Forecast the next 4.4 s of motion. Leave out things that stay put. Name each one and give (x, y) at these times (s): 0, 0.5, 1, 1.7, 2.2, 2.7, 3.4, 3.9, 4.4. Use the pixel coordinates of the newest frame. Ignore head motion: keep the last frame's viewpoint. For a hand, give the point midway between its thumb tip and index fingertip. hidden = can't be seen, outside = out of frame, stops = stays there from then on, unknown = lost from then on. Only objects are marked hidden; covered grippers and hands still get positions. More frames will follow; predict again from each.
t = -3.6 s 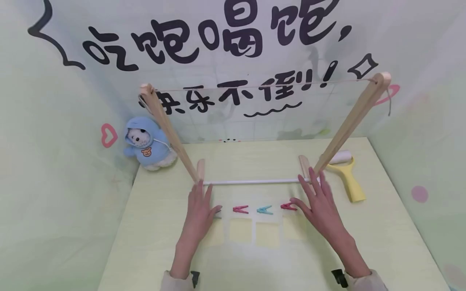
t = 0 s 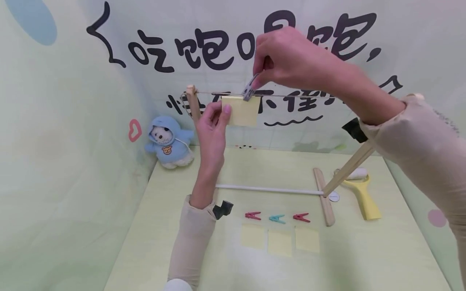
gray clothespin: (250, 88) (245, 95) stops
red clothespin: (253, 215) (253, 215) (253, 215) (253, 215) (253, 214) (262, 201) (276, 181) (296, 137) (293, 90)
yellow sticky note: (253, 236) (253, 236) (253, 236) (253, 236) (253, 236) (254, 234) (262, 220) (271, 162) (287, 123)
left hand: (231, 106) (231, 105) (231, 108) (232, 141) (247, 229) (248, 231) (255, 216) (260, 157) (276, 115)
right hand: (256, 83) (248, 93) (245, 86) (279, 188) (256, 218) (261, 199) (276, 179) (300, 136) (298, 81)

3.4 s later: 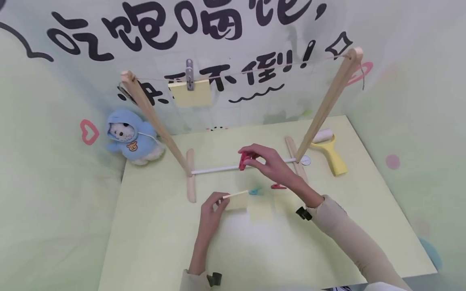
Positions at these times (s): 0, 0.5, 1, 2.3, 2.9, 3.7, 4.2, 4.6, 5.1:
red clothespin: (244, 160) (248, 111) (235, 59) (231, 70) (231, 74) stops
yellow sticky note: (237, 201) (229, 141) (236, 97) (233, 92) stops
left hand: (231, 198) (221, 139) (227, 92) (224, 86) (224, 89) (220, 99) (222, 116) (252, 197) (255, 216)
right hand: (243, 158) (251, 110) (238, 50) (232, 64) (273, 74) (275, 85) (272, 136) (266, 187) (262, 196)

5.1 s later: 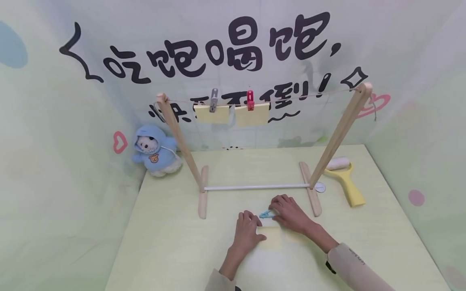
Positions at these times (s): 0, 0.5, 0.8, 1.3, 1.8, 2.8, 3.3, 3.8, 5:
light blue clothespin: (267, 214) (287, 187) (302, 166) (317, 122) (301, 88) (292, 94) stops
yellow sticky note: (270, 237) (274, 222) (278, 205) (294, 156) (294, 118) (290, 114) stops
left hand: (264, 235) (271, 217) (270, 193) (278, 150) (278, 111) (277, 109) (276, 121) (277, 124) (289, 230)
right hand: (272, 215) (290, 185) (306, 164) (319, 112) (303, 75) (295, 90) (294, 93) (309, 94) (295, 215)

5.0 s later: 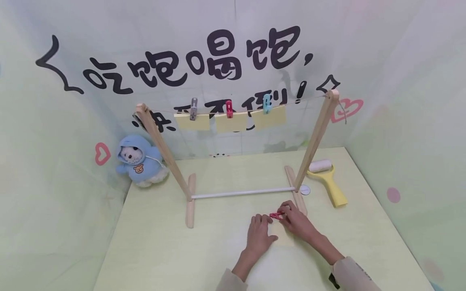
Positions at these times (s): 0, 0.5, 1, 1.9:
red clothespin: (277, 216) (291, 189) (307, 152) (309, 89)
yellow sticky note: (283, 236) (285, 238) (292, 211) (307, 124)
left hand: (275, 231) (279, 232) (282, 200) (293, 120)
right hand: (280, 217) (294, 190) (310, 151) (311, 83)

